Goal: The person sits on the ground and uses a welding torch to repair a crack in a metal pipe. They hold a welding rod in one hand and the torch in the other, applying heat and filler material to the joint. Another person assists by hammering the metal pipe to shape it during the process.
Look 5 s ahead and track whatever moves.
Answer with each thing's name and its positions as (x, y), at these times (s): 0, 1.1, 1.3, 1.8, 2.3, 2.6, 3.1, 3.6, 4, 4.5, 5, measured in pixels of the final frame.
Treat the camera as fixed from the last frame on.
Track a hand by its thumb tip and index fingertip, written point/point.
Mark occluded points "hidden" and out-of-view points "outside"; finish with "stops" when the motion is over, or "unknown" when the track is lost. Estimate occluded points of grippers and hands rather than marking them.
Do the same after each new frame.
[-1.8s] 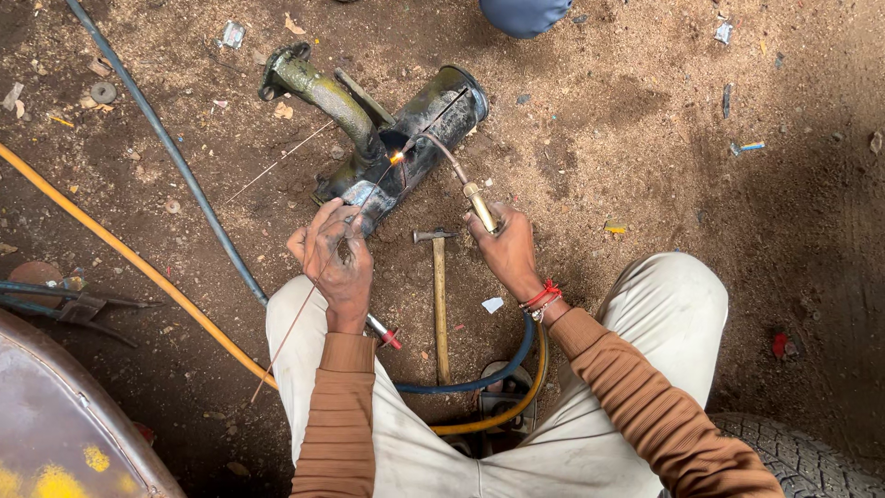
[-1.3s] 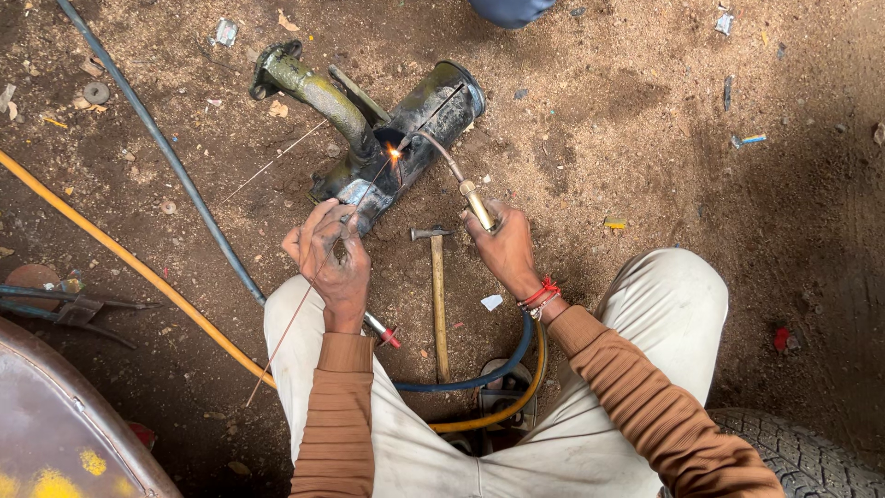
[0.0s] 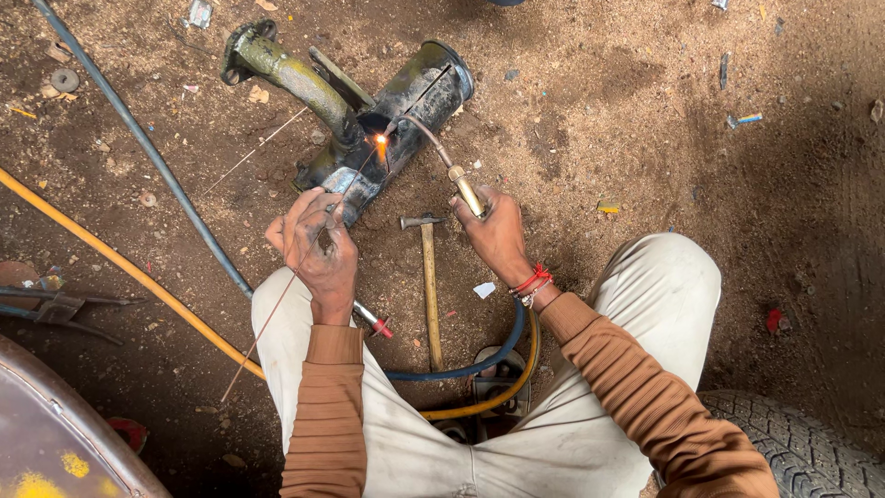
brass gas welding torch: (458, 176) (456, 176) (455, 177) (455, 176) (465, 180) (501, 212) (492, 219) (481, 226) (474, 206) (471, 200) (466, 198)
thin copper-coloured filler rod: (300, 270) (298, 270) (298, 272) (299, 270) (312, 264) (354, 276) (349, 278) (343, 281) (320, 294) stops
left hand: (332, 211)/(329, 217) (333, 207)/(327, 216) (332, 207)/(328, 215) (335, 208)/(328, 214) (344, 216)/(338, 221) (388, 233)/(377, 236) (702, 276)/(686, 259) (372, 242)/(364, 248) (357, 236)/(347, 250) (354, 231)/(344, 245) (354, 230)/(345, 243)
right hand: (456, 205)/(460, 207) (455, 205)/(459, 209) (456, 206)/(459, 207) (454, 205)/(457, 201) (461, 203)/(471, 197) (507, 239)/(515, 227) (538, 266)/(551, 272) (472, 257)/(492, 269) (464, 237)/(482, 250) (467, 228)/(470, 222) (464, 225)/(469, 234)

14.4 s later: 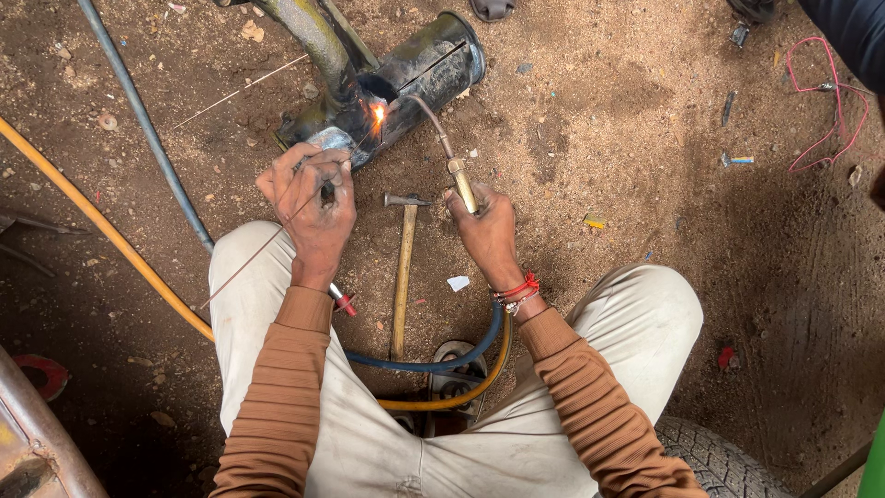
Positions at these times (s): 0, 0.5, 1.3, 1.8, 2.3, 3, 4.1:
left hand: (345, 162)/(335, 180) (345, 163)/(337, 178) (346, 163)/(339, 176) (347, 164)/(341, 173) (346, 164)/(342, 175) (347, 162)/(343, 171) (348, 164)/(346, 164)

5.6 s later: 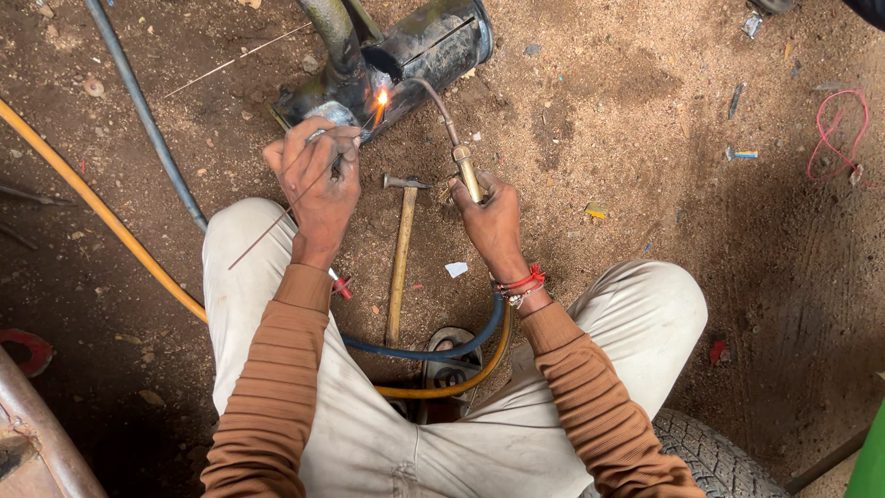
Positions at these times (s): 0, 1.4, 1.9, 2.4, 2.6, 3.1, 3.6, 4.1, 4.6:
brass gas welding torch: (460, 155) (460, 155) (475, 145) (459, 158) stops
thin copper-coloured filler rod: (306, 191) (308, 188) (303, 181) (299, 175) stops
left hand: (352, 142)/(350, 148) (352, 143)/(354, 147) (348, 146)/(344, 145) (332, 155)/(320, 154) stops
right hand: (451, 185)/(453, 191) (451, 187)/(454, 191) (464, 178)/(463, 177) (453, 191)/(456, 192) (453, 191)/(457, 186) (453, 189)/(455, 192) stops

